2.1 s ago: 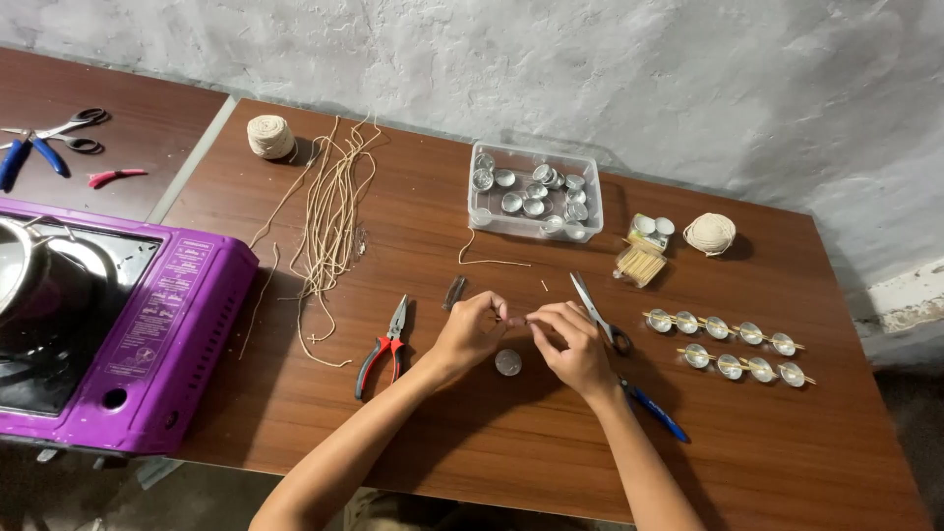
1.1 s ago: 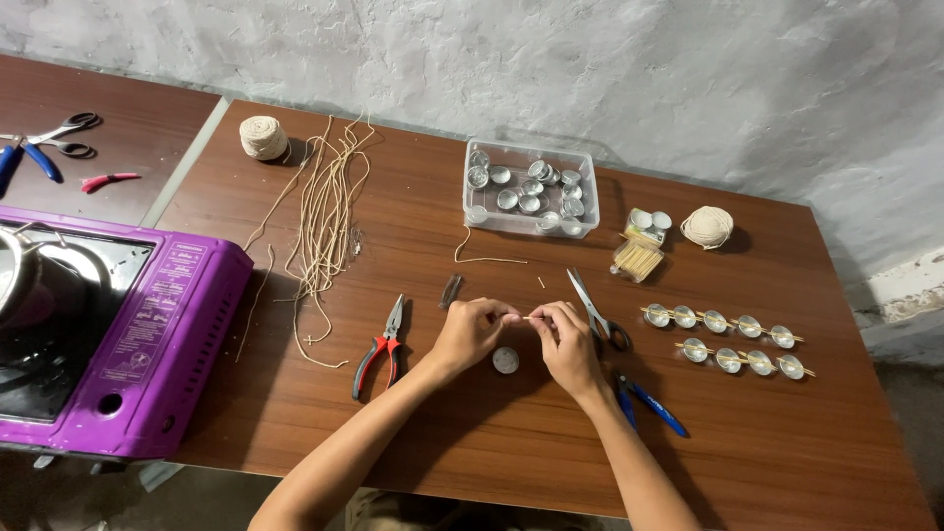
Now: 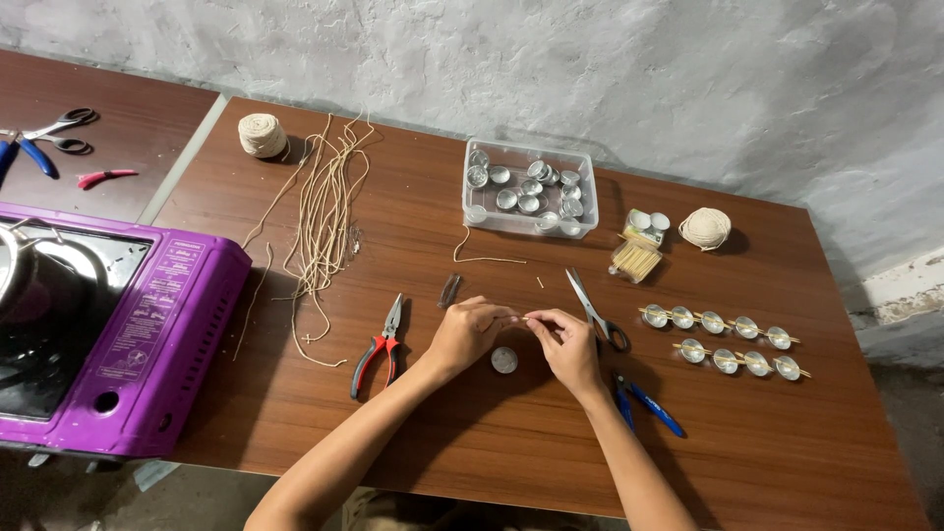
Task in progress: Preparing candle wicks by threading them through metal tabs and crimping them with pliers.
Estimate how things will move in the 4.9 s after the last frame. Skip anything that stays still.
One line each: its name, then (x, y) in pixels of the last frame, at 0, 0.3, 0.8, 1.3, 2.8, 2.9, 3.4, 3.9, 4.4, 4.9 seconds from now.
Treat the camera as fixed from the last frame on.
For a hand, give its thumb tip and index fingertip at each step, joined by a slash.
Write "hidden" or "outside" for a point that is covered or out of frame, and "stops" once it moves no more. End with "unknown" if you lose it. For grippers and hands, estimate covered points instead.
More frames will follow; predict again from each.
red and black needle-nose pliers: (385, 342) (385, 342) (385, 342) (385, 342) (443, 321) (490, 310) (589, 292) (567, 299) (545, 310) (537, 313)
toothpick wick holder: (519, 317) (518, 320) (518, 321) (520, 322) (513, 325) (516, 327) (522, 324) (507, 275) (501, 268) (504, 277)
left hand: (515, 319)/(517, 315) (511, 319)/(513, 316) (504, 319)/(513, 314) (503, 322)/(514, 317) (450, 337)/(441, 307) (501, 326)/(490, 298) (512, 326)/(510, 304) (502, 283)/(504, 278) (498, 276)/(496, 269) (507, 282)/(504, 276)
right hand: (526, 319)/(524, 318) (527, 319)/(525, 318) (524, 321)/(523, 321) (527, 323)/(525, 321) (522, 334)/(520, 319) (516, 351)/(511, 306) (580, 314)/(570, 287) (563, 312)/(562, 302) (548, 319)/(549, 299) (538, 324)/(541, 301)

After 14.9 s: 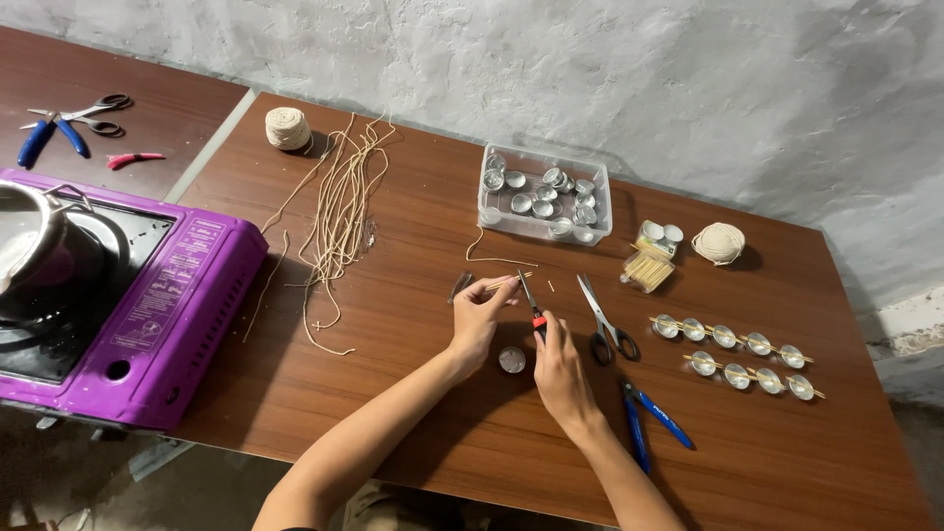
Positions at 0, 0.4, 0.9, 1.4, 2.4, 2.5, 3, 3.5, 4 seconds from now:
red and black needle-nose pliers: (538, 322) (538, 318) (540, 317) (542, 318) (546, 315) (552, 312) (582, 302) (560, 313) (440, 312)
toothpick wick holder: (513, 280) (512, 280) (512, 280) (514, 280) (516, 279) (516, 279) (498, 298) (501, 305) (504, 312)
left hand: (516, 280)/(512, 275) (516, 279)/(513, 275) (518, 279)/(514, 276) (520, 279)/(516, 275) (522, 280)/(520, 276) (519, 279)/(517, 277) (505, 305)/(497, 298) (545, 325)/(538, 311) (426, 337)/(423, 330)
right hand: (535, 335)/(543, 312) (535, 332)/(541, 308) (538, 333)/(544, 307) (537, 333)/(552, 295) (543, 334)/(554, 299) (544, 329)/(559, 294) (578, 318)/(599, 287) (570, 323)/(577, 295) (548, 326)/(553, 304)

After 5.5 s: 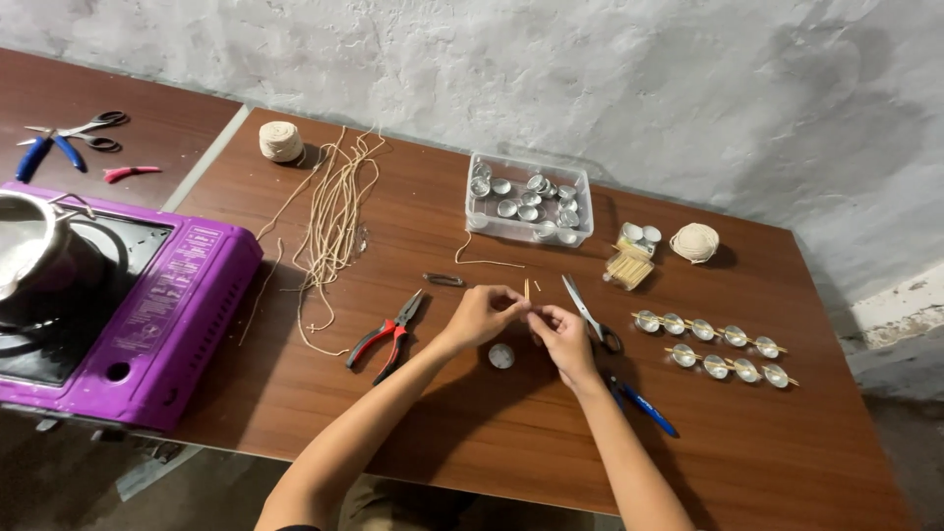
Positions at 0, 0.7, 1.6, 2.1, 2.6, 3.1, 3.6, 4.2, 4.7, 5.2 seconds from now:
toothpick wick holder: (527, 296) (517, 299) (524, 304) (525, 305) (523, 307) (520, 309) stops
left hand: (529, 305)/(527, 302) (515, 308)/(519, 303) (520, 315)/(522, 304) (521, 315)/(523, 306) (520, 315)/(523, 307) (518, 315)/(522, 307) (518, 316)/(521, 313) (513, 317)/(517, 316) (513, 318)/(515, 319) (513, 311)/(510, 322)
right hand: (528, 315)/(527, 311) (542, 291)/(540, 288) (535, 293)/(531, 285) (533, 299)/(530, 290) (529, 301)/(527, 291) (527, 306)/(524, 301) (524, 310)/(518, 306) (521, 314)/(517, 311) (518, 316)/(513, 315) (527, 314)/(521, 308)

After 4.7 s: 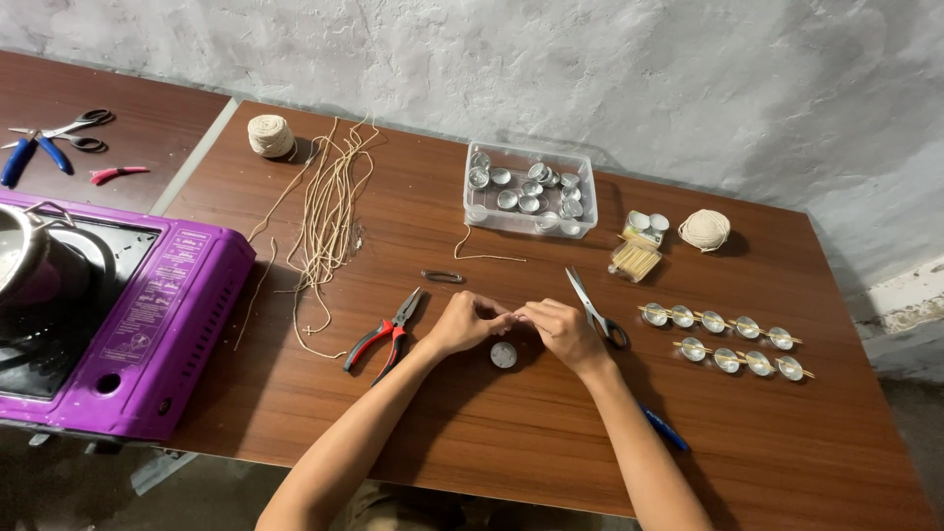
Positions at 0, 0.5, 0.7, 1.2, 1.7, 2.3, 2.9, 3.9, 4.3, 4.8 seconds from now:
toothpick wick holder: (515, 316) (518, 315) (519, 310) (522, 306) (523, 304) (520, 304) (517, 299) (502, 347) stops
short wick piece: hidden hidden hidden hidden (523, 304) (520, 305) hidden (503, 352) stops
left hand: (513, 319)/(515, 319) (513, 312)/(510, 323) (513, 306)/(512, 306) (527, 320)/(522, 300) (525, 314)/(522, 299) (515, 305)/(517, 300) (509, 301)/(510, 300) (487, 350)/(483, 359) (481, 357)/(477, 366) (480, 355)/(474, 365)
right hand: (518, 317)/(513, 316) (528, 314)/(521, 308) (530, 313)/(525, 308) (524, 305)/(522, 300) (526, 304)/(525, 296) (527, 304)/(525, 297) (523, 301)/(518, 298) (516, 348)/(510, 345) stops

